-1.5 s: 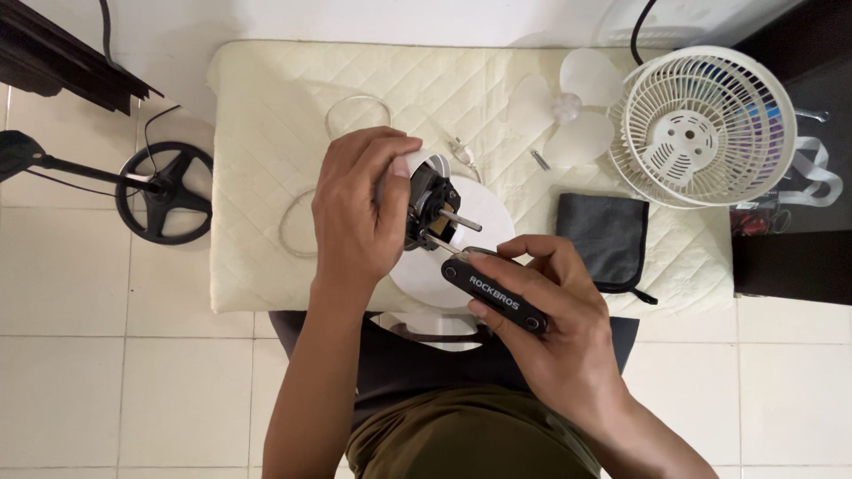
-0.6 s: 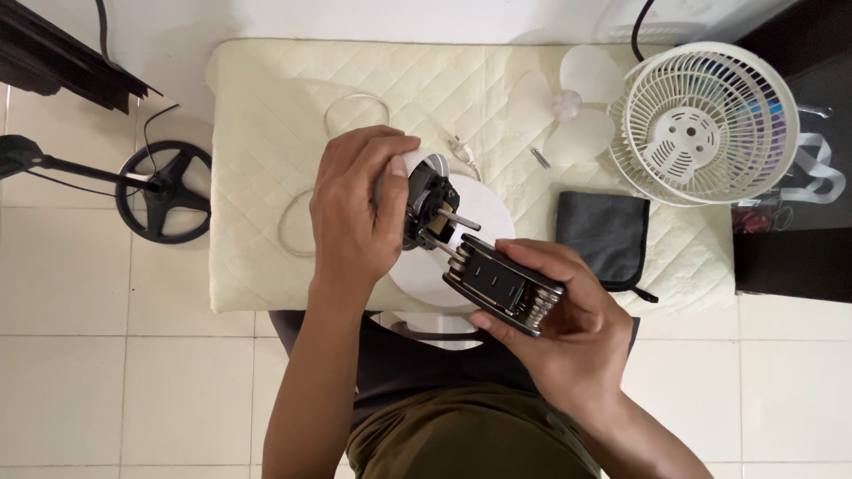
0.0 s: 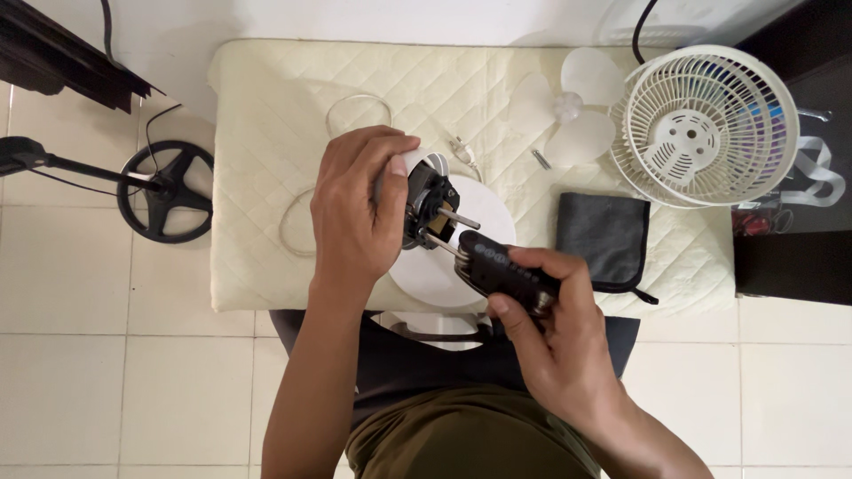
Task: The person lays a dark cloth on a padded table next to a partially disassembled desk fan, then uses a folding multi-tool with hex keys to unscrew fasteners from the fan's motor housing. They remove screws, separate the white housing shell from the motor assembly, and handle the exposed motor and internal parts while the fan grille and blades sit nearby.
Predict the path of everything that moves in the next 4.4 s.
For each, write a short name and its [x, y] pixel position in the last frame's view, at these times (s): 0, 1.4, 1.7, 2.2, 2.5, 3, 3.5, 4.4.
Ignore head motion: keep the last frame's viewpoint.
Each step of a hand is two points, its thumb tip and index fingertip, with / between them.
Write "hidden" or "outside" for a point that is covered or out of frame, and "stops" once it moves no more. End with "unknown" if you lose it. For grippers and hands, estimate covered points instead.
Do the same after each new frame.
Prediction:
black folding multi-tool: [506, 275] [506, 275] [503, 266] [508, 266] [535, 269] [537, 286] [542, 283] [542, 278]
white desk fan body with motor: [410, 200] [414, 200] [401, 193] [397, 189] [411, 192] [434, 203] stops
left hand: [395, 158]/[411, 145] [396, 164]/[410, 149] [385, 156]/[346, 120] [416, 225]/[348, 141] [430, 227]/[361, 153] [435, 232]/[391, 165] stops
right hand: [500, 300]/[526, 252] [498, 298]/[511, 251] [498, 285]/[515, 243] [498, 286]/[516, 236] [529, 292]/[546, 242] [535, 303]/[545, 258] [543, 307]/[544, 264] [540, 299]/[546, 267]

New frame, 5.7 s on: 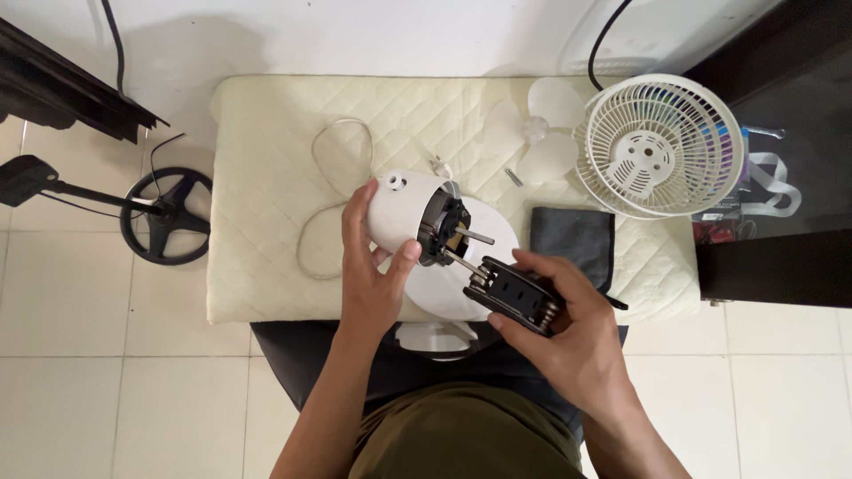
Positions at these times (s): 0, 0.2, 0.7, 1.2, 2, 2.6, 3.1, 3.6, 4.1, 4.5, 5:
black folding multi-tool: [513, 294] [515, 290] [516, 284] [513, 295] [514, 290] [517, 291] [542, 273] [532, 244] [550, 243] stops
left hand: [418, 240]/[374, 184] [418, 240]/[373, 183] [415, 239]/[371, 183] [417, 239]/[373, 182] [416, 238]/[372, 182] [419, 237]/[369, 178] [442, 257]/[448, 236] [440, 244]/[434, 244] [417, 223]/[401, 175] [426, 220]/[422, 181] [425, 220]/[421, 181]
right hand: [496, 320]/[511, 263] [500, 309]/[514, 259] [500, 303]/[519, 255] [507, 297]/[505, 266] [494, 309]/[515, 259] [493, 313]/[512, 256] [521, 288]/[536, 248] [516, 255]/[540, 222] [518, 257]/[526, 238] [447, 248]/[446, 248] [445, 252]/[449, 253]

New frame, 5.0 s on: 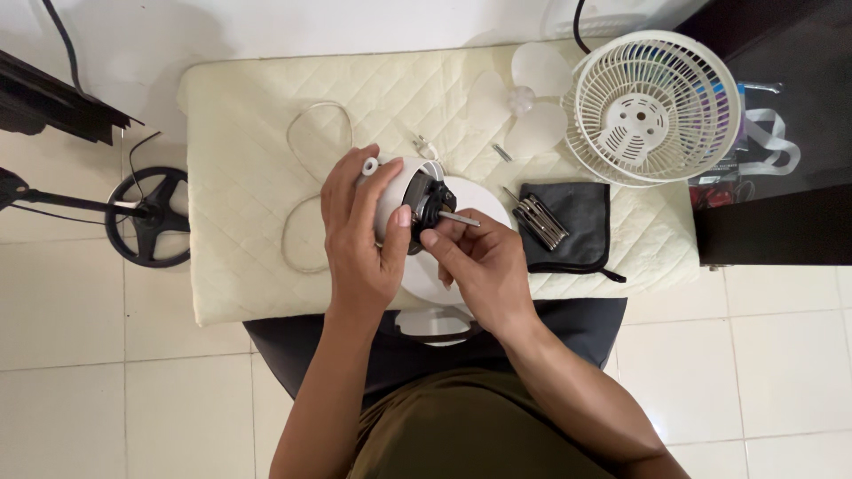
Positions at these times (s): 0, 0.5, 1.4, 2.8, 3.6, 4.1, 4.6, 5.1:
black folding multi-tool: [541, 221] [541, 221] [541, 221] hidden [540, 224] [562, 253] [553, 291] [545, 284]
white desk fan body with motor: [407, 202] [403, 203] [402, 205] [400, 213] [405, 207] [399, 208] [417, 229] [423, 231]
metal screw: hidden hidden [417, 241] [488, 154] [504, 151] stops
left hand: [403, 206]/[395, 165] [403, 208]/[394, 168] [403, 208]/[393, 168] [404, 230]/[355, 167] [405, 217]/[363, 153] [412, 213]/[381, 149] [426, 250]/[391, 183] [437, 258]/[406, 199]
right hand: [428, 238]/[432, 239] [428, 237]/[431, 251] [444, 241]/[444, 237] [494, 165]/[497, 161] [526, 237]/[549, 214] [565, 255]/[556, 238] [545, 304]/[543, 269] [532, 297]/[533, 262]

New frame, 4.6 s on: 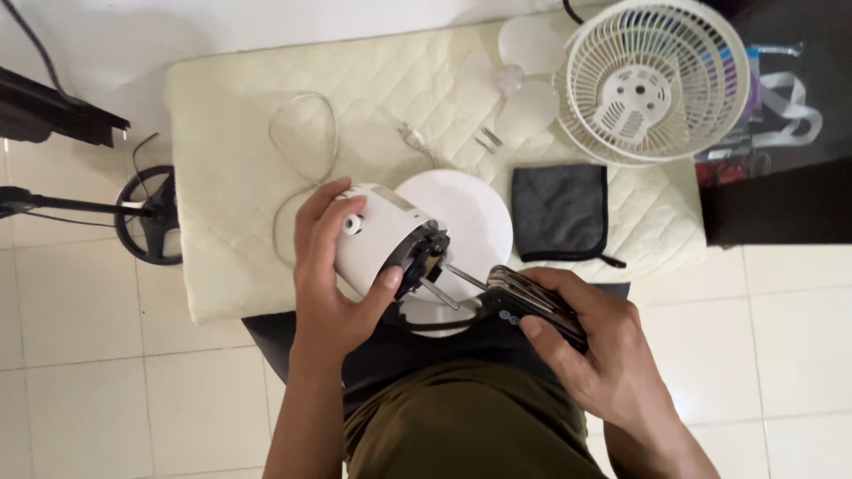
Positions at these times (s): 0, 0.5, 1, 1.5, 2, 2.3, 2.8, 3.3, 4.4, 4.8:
black folding multi-tool: [532, 307] [522, 302] [520, 300] [514, 298] [504, 288] [507, 279] [507, 270] [497, 257] [503, 257] [516, 298]
white desk fan body with motor: [389, 243] [397, 245] [397, 245] [394, 241] [392, 238] [391, 236] [385, 235] [385, 222] [389, 239] [394, 275]
left hand: [400, 264]/[358, 197] [413, 272]/[377, 213] [414, 270]/[372, 204] [409, 265]/[365, 196] [409, 259]/[363, 191] [403, 253]/[363, 186] [395, 249]/[356, 182] [405, 236]/[347, 148] [401, 207]/[401, 193] [395, 245]/[407, 231]
right hand: [528, 317]/[528, 279] [514, 311]/[518, 272] [512, 311]/[520, 269] [491, 315]/[519, 255] [487, 307]/[503, 248] [491, 292]/[481, 256] [489, 289]/[511, 245] [499, 267]/[508, 229] [500, 264]/[492, 232] [504, 343]/[490, 305]

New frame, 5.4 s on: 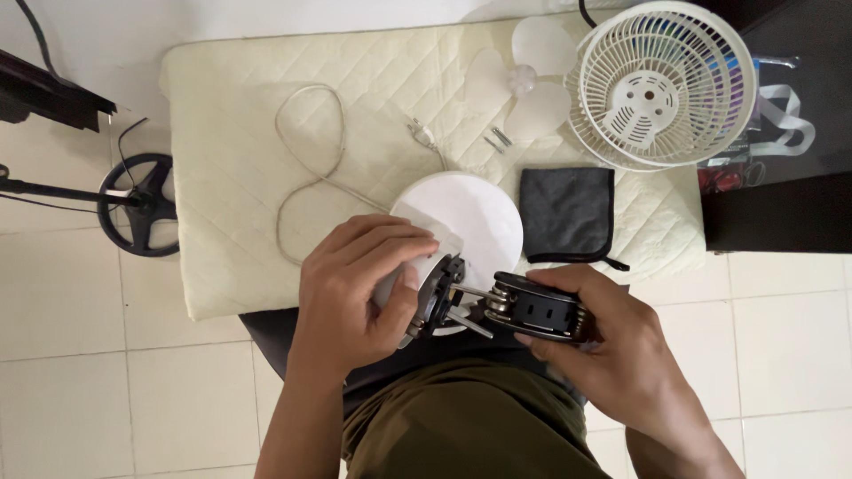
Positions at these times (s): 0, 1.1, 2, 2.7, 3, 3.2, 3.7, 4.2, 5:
black folding multi-tool: [535, 307] [526, 305] [532, 301] [536, 296] [534, 291] [532, 297] [530, 290] [530, 309] [524, 298]
white desk fan body with motor: [415, 283] [415, 282] [406, 280] [403, 283] [403, 275] [403, 277] [401, 276] [403, 278] [408, 264]
left hand: [410, 269]/[427, 244] [415, 271]/[423, 245] [406, 262]/[419, 238] [425, 289]/[408, 252] [413, 289]/[410, 238] [421, 283]/[404, 241] [434, 287]/[400, 246] [438, 295]/[411, 252] [437, 285]/[413, 238]
right hand: [526, 335]/[532, 279] [537, 322]/[533, 280] [513, 326]/[530, 248] [515, 314]/[525, 268] [525, 304]/[510, 260] [517, 315]/[504, 267] [522, 314]/[521, 247] [507, 338]/[512, 273] [517, 309]/[509, 268]

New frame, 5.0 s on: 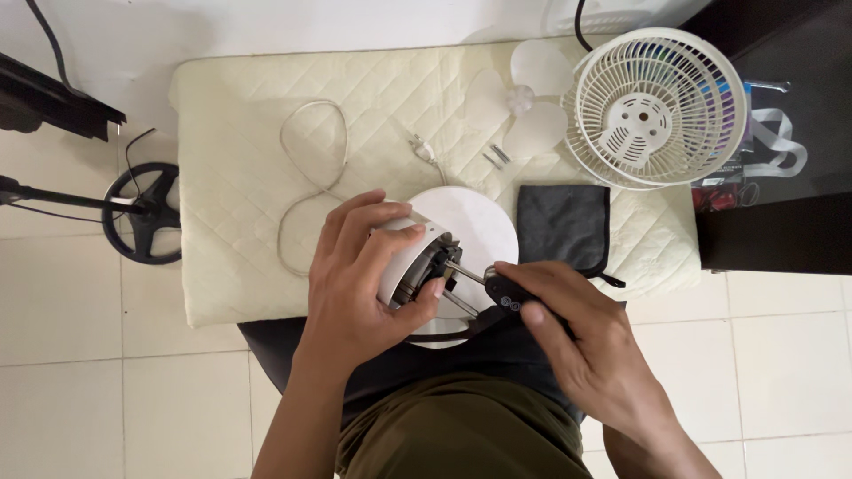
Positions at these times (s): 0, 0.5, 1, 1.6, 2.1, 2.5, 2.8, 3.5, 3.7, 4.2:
right hand: [515, 307]/[507, 267] [504, 316]/[532, 250] [503, 311]/[518, 259] [502, 304]/[508, 254] [495, 305]/[517, 245] [509, 317]/[517, 251] [507, 313]/[522, 266] [515, 304]/[507, 262] [506, 313]/[510, 269] [504, 310]/[513, 261]

